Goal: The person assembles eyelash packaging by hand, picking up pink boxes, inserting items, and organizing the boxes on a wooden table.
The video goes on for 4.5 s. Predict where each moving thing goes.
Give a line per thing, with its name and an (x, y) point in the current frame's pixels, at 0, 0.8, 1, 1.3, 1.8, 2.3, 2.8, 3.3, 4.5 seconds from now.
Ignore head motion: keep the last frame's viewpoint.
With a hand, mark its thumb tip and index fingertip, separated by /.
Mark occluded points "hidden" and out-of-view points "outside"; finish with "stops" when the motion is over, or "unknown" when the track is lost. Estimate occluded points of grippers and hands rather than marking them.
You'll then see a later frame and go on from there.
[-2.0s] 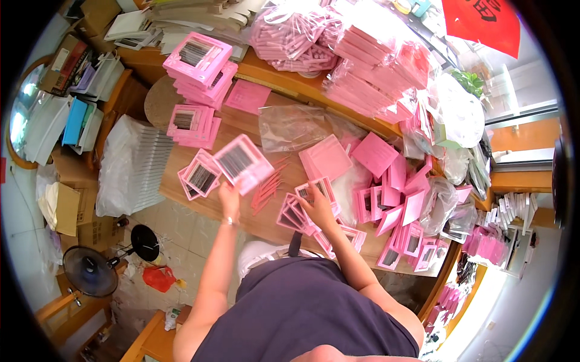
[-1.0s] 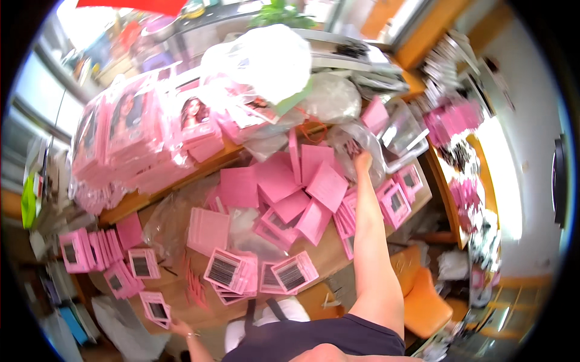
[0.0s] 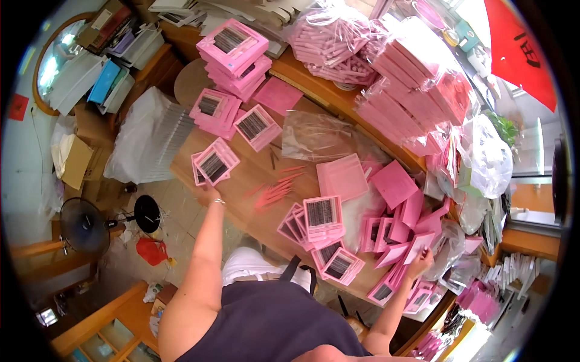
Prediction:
pink eyelash tray: (216, 161) (208, 171) (214, 189) (217, 212) (233, 227) (234, 223) (306, 198) (241, 146) (246, 138)
pink eyelash tray: (198, 171) (198, 171) (198, 171) (198, 171) (198, 171) (198, 171) (198, 171) hidden (210, 168)
pale pink tube: hidden (255, 258) (239, 272) (242, 273) (254, 245) (257, 239) hidden hidden hidden
left hand: (210, 179)/(206, 183) (218, 183)/(226, 185) (216, 197)/(228, 196) (219, 213)/(232, 208) (231, 225)/(246, 218) (245, 240)/(250, 222) (265, 191)/(267, 187) (218, 145)/(222, 145) (212, 176)/(208, 191)
right hand: (424, 246)/(425, 246) (280, 258)/(303, 232) (264, 272)/(282, 249) (278, 268)/(289, 261) (286, 253)/(284, 251) (293, 251)/(295, 235) (379, 240)/(389, 231) (433, 247)/(437, 246) (278, 223)/(281, 213)

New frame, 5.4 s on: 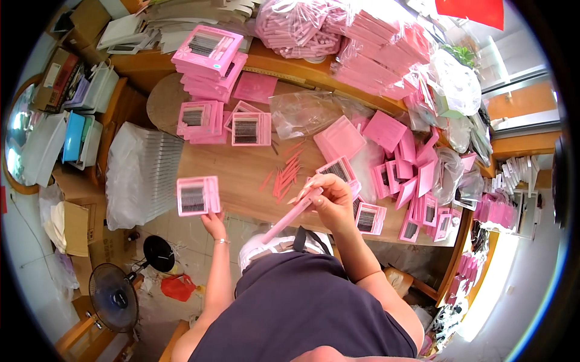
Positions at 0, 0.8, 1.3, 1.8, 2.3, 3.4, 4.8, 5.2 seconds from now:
pink eyelash tray: (198, 195) (283, 167) (284, 174) (275, 176) (279, 172) (230, 191) (219, 189) (219, 189)
pale pink tube: (292, 215) (301, 196) (296, 200) (286, 205) (289, 198) hidden hidden hidden
left hand: (212, 207)/(212, 206) (274, 192)/(274, 187) (268, 204)/(269, 192) (271, 210)/(268, 197) (265, 204)/(267, 190) (232, 202)/(234, 200) (237, 211)/(243, 212) (234, 215)/(240, 216)
right hand: (314, 197)/(312, 184) (299, 209)/(292, 196) (313, 204)/(307, 195) (295, 209)/(295, 202) (319, 201)/(319, 191) (283, 165)/(281, 163) (249, 197)/(246, 192) (247, 198)/(245, 197)

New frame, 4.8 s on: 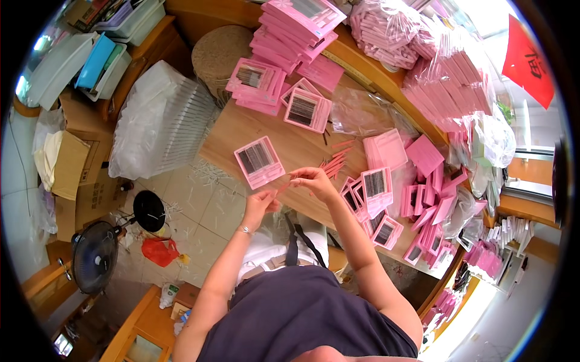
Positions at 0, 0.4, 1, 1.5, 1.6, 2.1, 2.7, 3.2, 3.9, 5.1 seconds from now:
pink eyelash tray: (308, 110) (308, 110) (308, 110) (308, 110) (308, 110) (308, 110) (308, 110) (308, 110) (300, 112) (309, 140)
pink eyelash tray: (259, 162) (259, 162) (259, 162) (259, 162) (257, 164) (265, 158) (272, 155) (249, 152) stops
coral pink tweezers: (283, 186) (277, 190) (268, 187) (266, 184) (265, 183) (271, 180) (282, 176) hidden hidden hidden
coral pink tweezers: hidden hidden hidden hidden hidden hidden hidden (344, 142) (346, 145) (319, 165)
left hand: (274, 192)/(278, 195) (267, 195)/(272, 197) (258, 191)/(258, 190) (251, 185)/(253, 188) (254, 186)/(253, 189) (258, 182)/(260, 181) (272, 184)/(272, 181) (250, 172)/(249, 177) (303, 132)/(298, 135) (309, 169)/(301, 158)
right hand: (295, 181)/(291, 174) (290, 181)/(286, 179) (281, 177)/(280, 178) (277, 174)/(278, 177) (274, 175)/(277, 179) (285, 172)/(291, 170) (285, 177)/(293, 164) (339, 153)/(340, 146) (348, 145)/(350, 142) (335, 159)/(348, 145)

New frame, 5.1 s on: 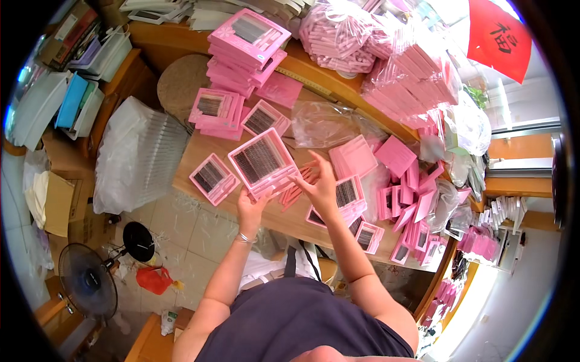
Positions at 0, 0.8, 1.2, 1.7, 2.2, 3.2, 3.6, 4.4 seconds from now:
pink eyelash tray: (265, 120) (265, 120) (265, 120) (265, 120) (263, 148) (302, 191) (296, 198) (202, 182)
pink eyelash tray: (264, 164) (262, 171) (205, 178) (213, 177) (213, 177) (213, 177) (213, 177) hidden
coral pink tweezers: hidden hidden hidden (306, 166) (310, 165) (303, 217) (298, 222) hidden
left hand: (269, 191)/(262, 180) (268, 196)/(264, 190) (218, 194)/(211, 191) (259, 156)/(251, 153) (259, 171)/(263, 171) (279, 208)/(283, 203) (286, 224)/(286, 211) (216, 200)/(213, 195)
right hand: (293, 178)/(305, 162) (287, 180)/(283, 183) (286, 131)/(288, 125) (281, 119)/(284, 117) (320, 160)/(319, 155) (325, 223)/(318, 214) (316, 228)/(319, 214) (319, 205)/(331, 195)

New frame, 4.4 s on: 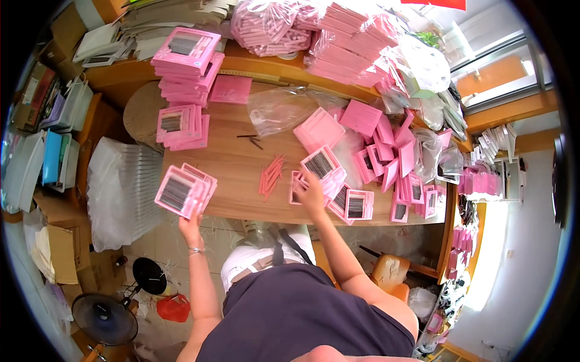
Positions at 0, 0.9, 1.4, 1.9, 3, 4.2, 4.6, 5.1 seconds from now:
pink eyelash tray: (324, 167) (283, 170) (228, 188) (220, 189) (224, 174) (218, 186) (179, 194) (182, 196)
coral pink tweezers: hidden hidden hidden hidden (250, 194) (238, 202) hidden hidden
left hand: (200, 206)/(196, 202) (273, 197)/(275, 192) (227, 209)/(232, 207) (222, 208)/(226, 207) (227, 200)/(232, 192) (235, 209)/(232, 202) (195, 208)/(176, 206) (297, 208)/(297, 209)
right hand: (296, 183)/(305, 170) (303, 164)/(303, 163) (273, 159)/(281, 161) (275, 158)/(281, 156) (264, 183)/(260, 178) (249, 183)/(247, 187) (288, 168)/(289, 165) (285, 157)/(285, 154)

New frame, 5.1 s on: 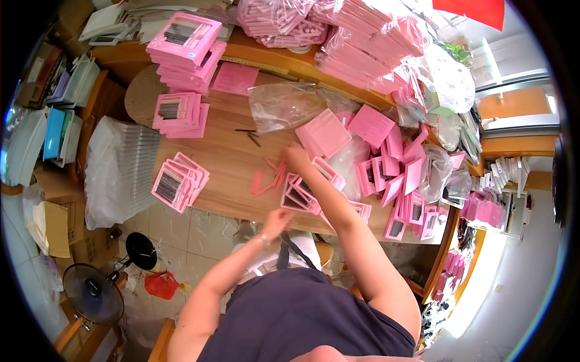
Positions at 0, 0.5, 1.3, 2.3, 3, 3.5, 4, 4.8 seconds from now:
pink eyelash tray: (325, 174) (315, 186) (281, 170) (246, 190) (182, 181) (175, 184) stops
pink eyelash tray: hidden hidden (323, 180) (323, 180) (323, 180) (322, 182) (322, 184) (216, 190)
coral pink tweezers: hidden hidden (305, 198) (252, 223) hidden hidden hidden hidden
left hand: (289, 212)/(289, 213) (320, 201)/(320, 208) (265, 183)/(263, 177) (245, 226)/(230, 198) (199, 202)/(197, 192) (194, 200)/(173, 203) (314, 207)/(311, 210) (225, 205)/(229, 201)
right hand: (286, 156)/(287, 153) (295, 150)/(297, 149) (333, 200)/(326, 194) (279, 225)/(283, 207) (257, 207)/(259, 194) (340, 184)/(346, 180) (344, 186)/(342, 185) (279, 161)/(284, 162)

